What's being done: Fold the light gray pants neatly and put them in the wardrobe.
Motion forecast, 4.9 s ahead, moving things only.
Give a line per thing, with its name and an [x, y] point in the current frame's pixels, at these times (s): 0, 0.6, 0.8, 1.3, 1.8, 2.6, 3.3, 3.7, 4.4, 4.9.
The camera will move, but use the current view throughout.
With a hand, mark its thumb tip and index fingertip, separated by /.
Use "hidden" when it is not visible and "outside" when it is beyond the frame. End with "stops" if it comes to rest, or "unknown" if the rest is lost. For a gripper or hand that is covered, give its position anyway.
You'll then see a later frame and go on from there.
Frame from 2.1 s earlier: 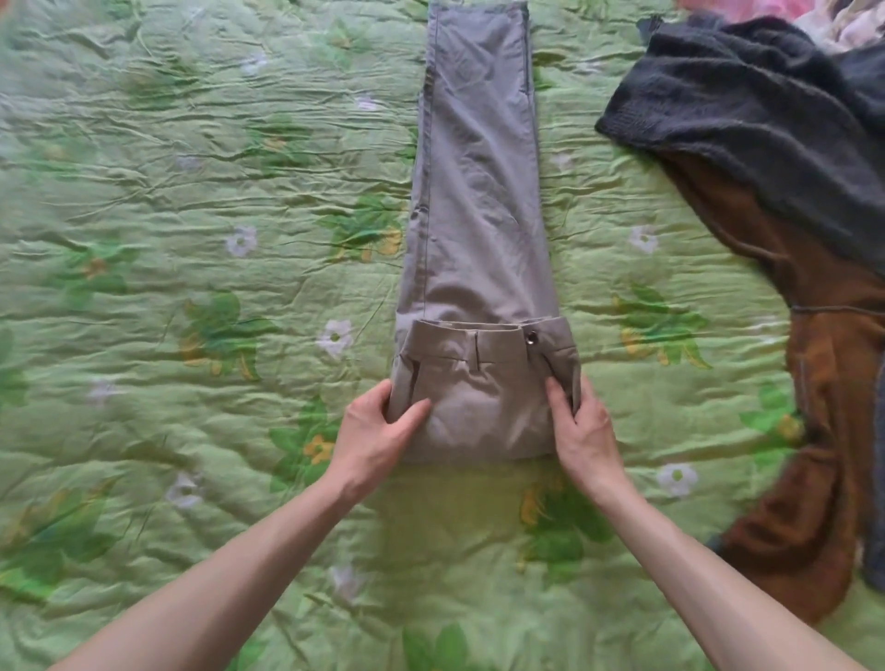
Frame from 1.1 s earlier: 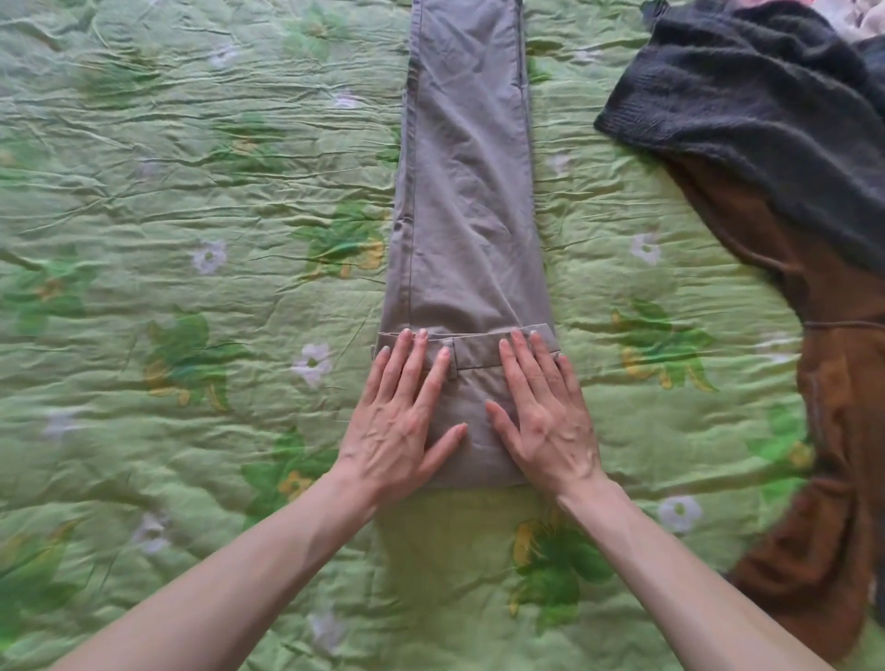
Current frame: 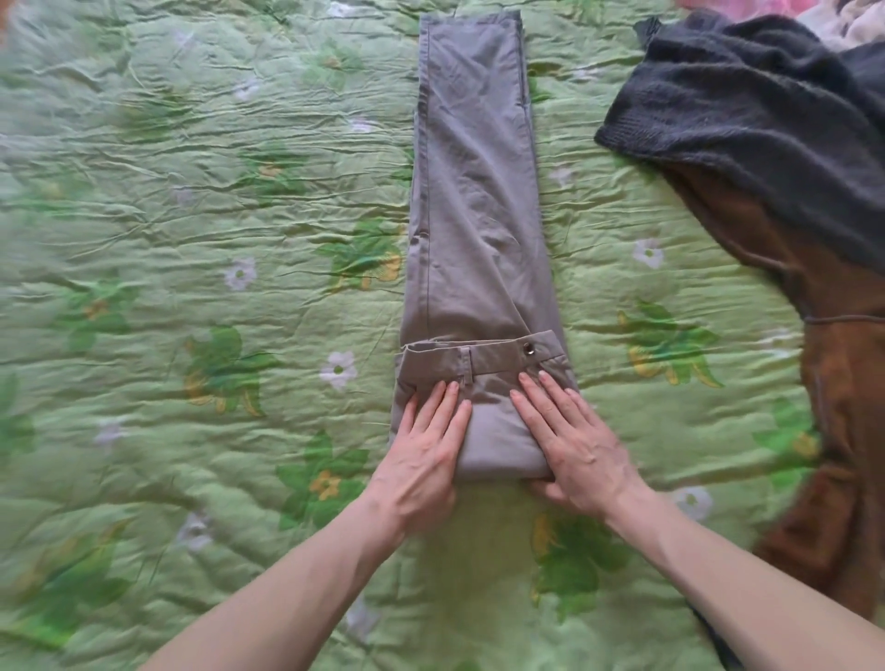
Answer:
light gray pants: [480, 277] [487, 407] [491, 391] [486, 358] [478, 336] [475, 322] [477, 327] [479, 345] [481, 413] [476, 388]
left hand: [443, 469]/[463, 391] [416, 631]/[471, 619] [425, 593]/[437, 582] [402, 409]/[417, 426] [428, 428]/[413, 433] [466, 429]/[452, 372] [454, 474]/[463, 437] [440, 513]/[469, 457] [418, 469]/[402, 447] [419, 445]/[386, 407]
right hand: [537, 488]/[521, 391] outside/[568, 602] [606, 643]/[593, 581] [593, 407]/[568, 423] [558, 360]/[559, 385] [507, 403]/[531, 360] [526, 526]/[525, 429] [575, 526]/[556, 456] [583, 494]/[600, 457] [533, 426]/[579, 404]

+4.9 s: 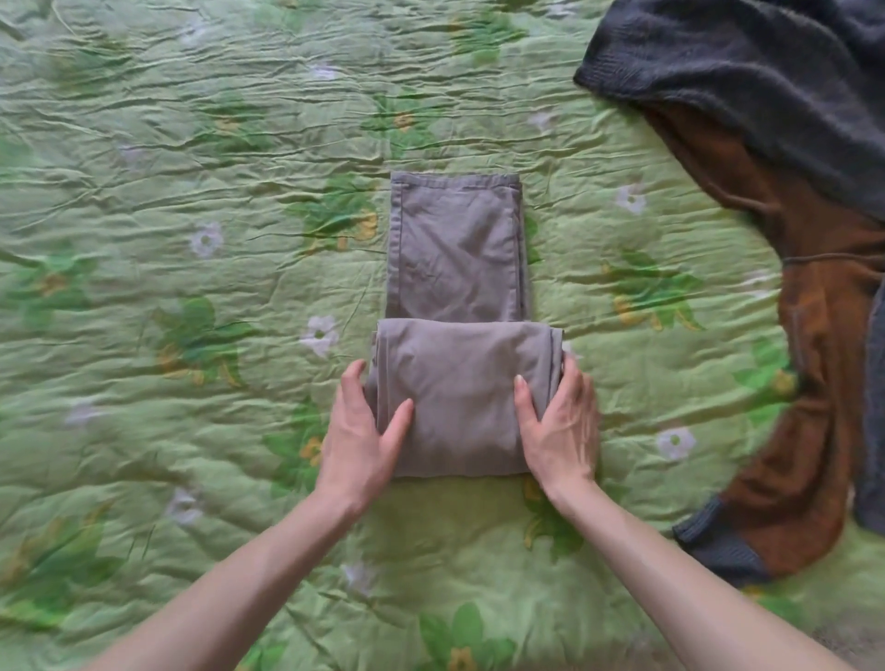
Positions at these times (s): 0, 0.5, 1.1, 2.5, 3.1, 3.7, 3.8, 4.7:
light gray pants: [463, 346] [461, 337] [464, 343] [447, 314] [453, 313] [462, 324] [466, 323] hidden
left hand: [408, 406]/[372, 371] [420, 482]/[434, 378] [430, 451]/[443, 374] [397, 273]/[344, 260] [404, 286]/[356, 282] [423, 292]/[410, 292] [422, 292]/[406, 286] unknown
right hand: [522, 380]/[567, 357] [493, 383]/[512, 333] [541, 472]/[526, 391] [487, 266]/[502, 230] [504, 271]/[538, 238] [499, 297]/[510, 289] [507, 297]/[517, 285] unknown

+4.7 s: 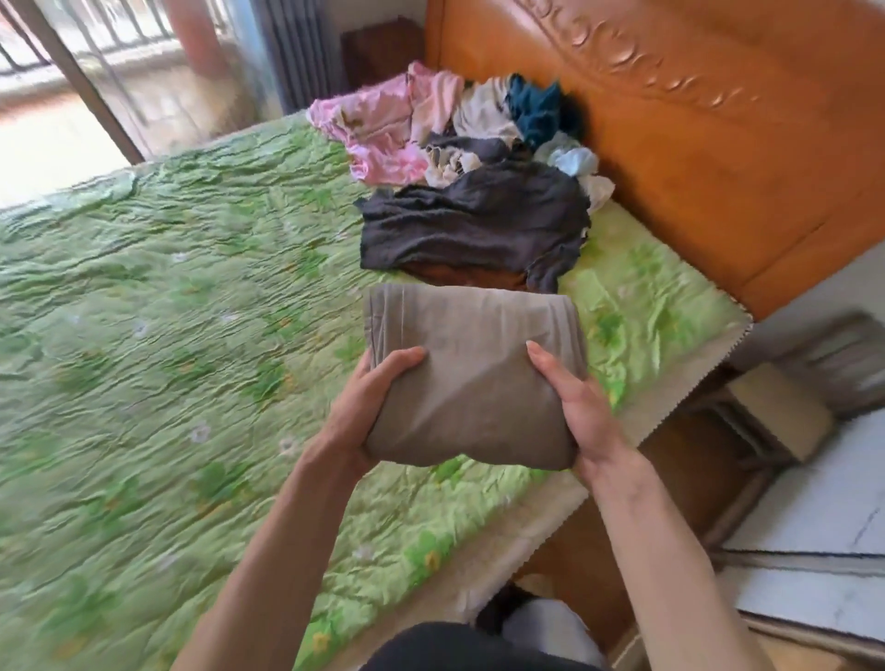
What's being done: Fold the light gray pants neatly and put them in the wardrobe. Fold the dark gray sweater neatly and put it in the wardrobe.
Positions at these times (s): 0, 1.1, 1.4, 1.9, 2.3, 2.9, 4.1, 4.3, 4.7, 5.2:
light gray pants: [473, 376] outside outside outside outside hidden hidden hidden hidden hidden
left hand: [425, 351]/[422, 344] outside outside outside unknown
right hand: [529, 344]/[517, 350] outside outside outside unknown

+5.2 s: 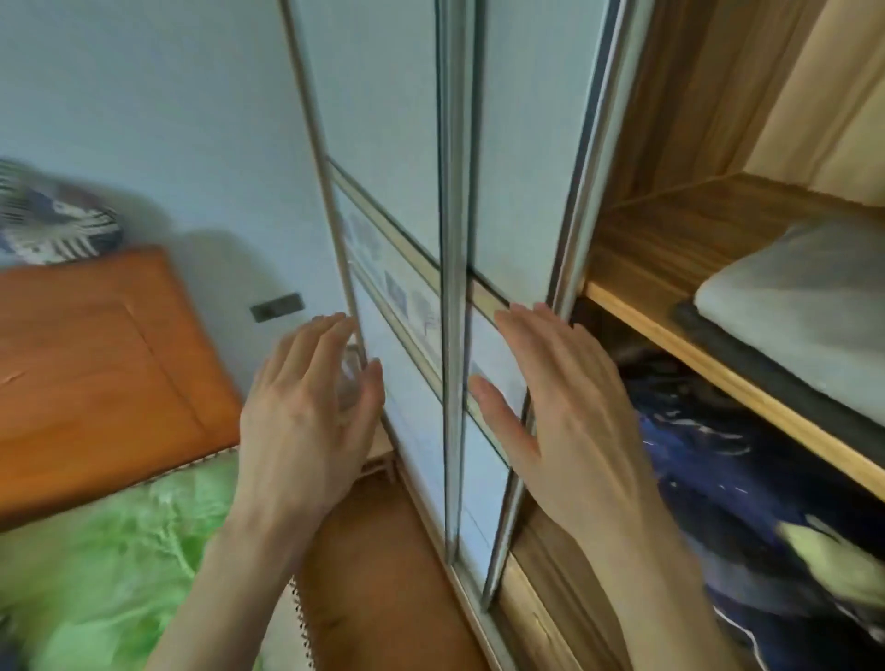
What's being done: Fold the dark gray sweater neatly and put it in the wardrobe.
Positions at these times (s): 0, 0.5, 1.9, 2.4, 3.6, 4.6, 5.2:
left hand: [370, 363]/[351, 322] [22, 497]/outside outside outside outside unknown
right hand: [482, 378]/[506, 319] [137, 420]/[170, 369] outside outside outside outside unknown

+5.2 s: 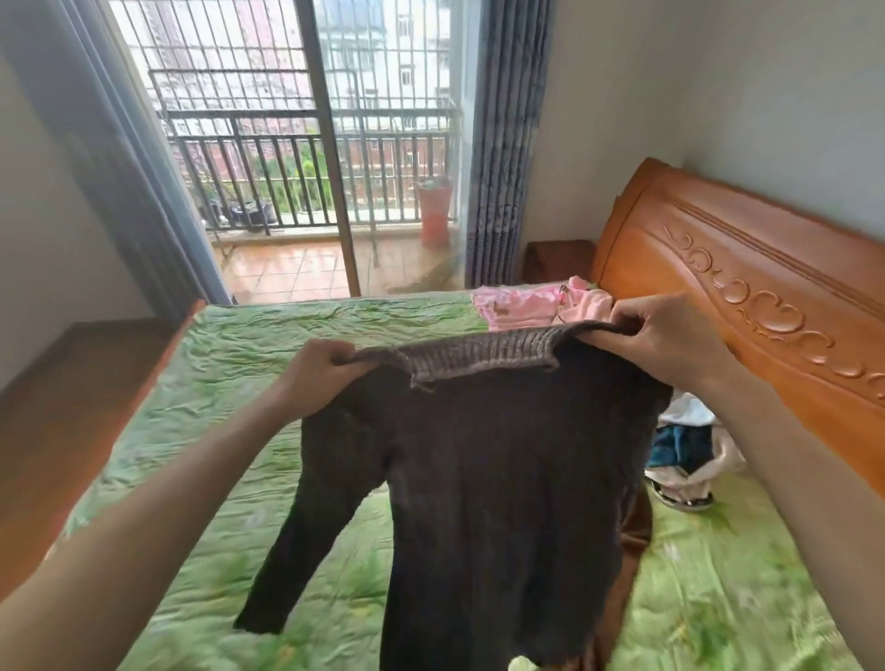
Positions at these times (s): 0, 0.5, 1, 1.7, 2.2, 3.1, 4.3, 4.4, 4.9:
dark gray knit sweater: [498, 491] [373, 461] [300, 429] [300, 538] [331, 585] [360, 574] [360, 574] [358, 586] [358, 572]
left hand: [378, 358]/[341, 381] [236, 335]/[226, 359] [203, 389]/[188, 403] [170, 463]/[177, 485] [272, 503]/[265, 511] [337, 511]/[337, 493] [400, 520]/[391, 499] [413, 515]/[407, 495] [436, 512]/[453, 487]
right hand: [580, 334]/[609, 346] [475, 308]/[482, 314] [426, 364]/[446, 367] [405, 420]/[422, 441] [399, 490]/[406, 495] [392, 502]/[395, 482] [460, 544]/[469, 537] [458, 553]/[465, 558] [487, 539]/[495, 545]

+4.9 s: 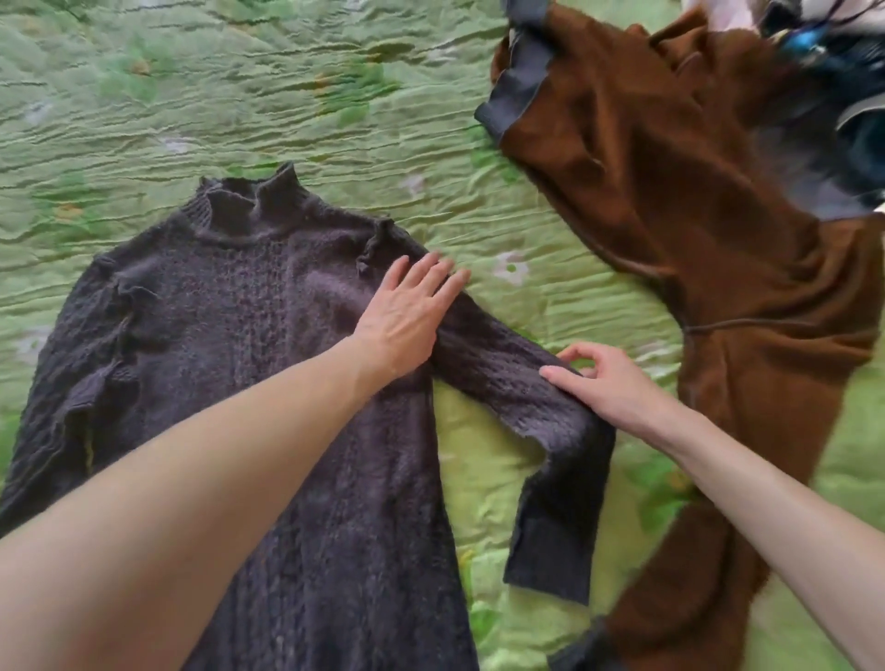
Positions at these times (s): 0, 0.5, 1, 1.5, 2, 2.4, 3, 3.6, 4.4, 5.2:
dark gray knit sweater: [270, 443] [278, 403] [281, 392] [288, 381] [294, 368] [271, 375] [245, 412] [263, 421] [284, 409] [285, 419]
left hand: [426, 317]/[461, 263] [463, 248]/[452, 237] [451, 279]/[421, 244] [473, 325]/[470, 275] [476, 327]/[476, 274] [439, 325]/[425, 279] [302, 301]/[354, 332] [132, 316]/[139, 316] [89, 338]/[105, 358] [114, 372]/[106, 354]
right hand: [539, 369]/[553, 377] [655, 344]/[668, 367] [709, 300]/[724, 315] [765, 306]/[771, 335] [782, 334]/[791, 342] [788, 334]/[783, 354] [345, 304]/[351, 309] [374, 308]/[383, 286] [414, 265]/[438, 244] [314, 340]/[314, 291]

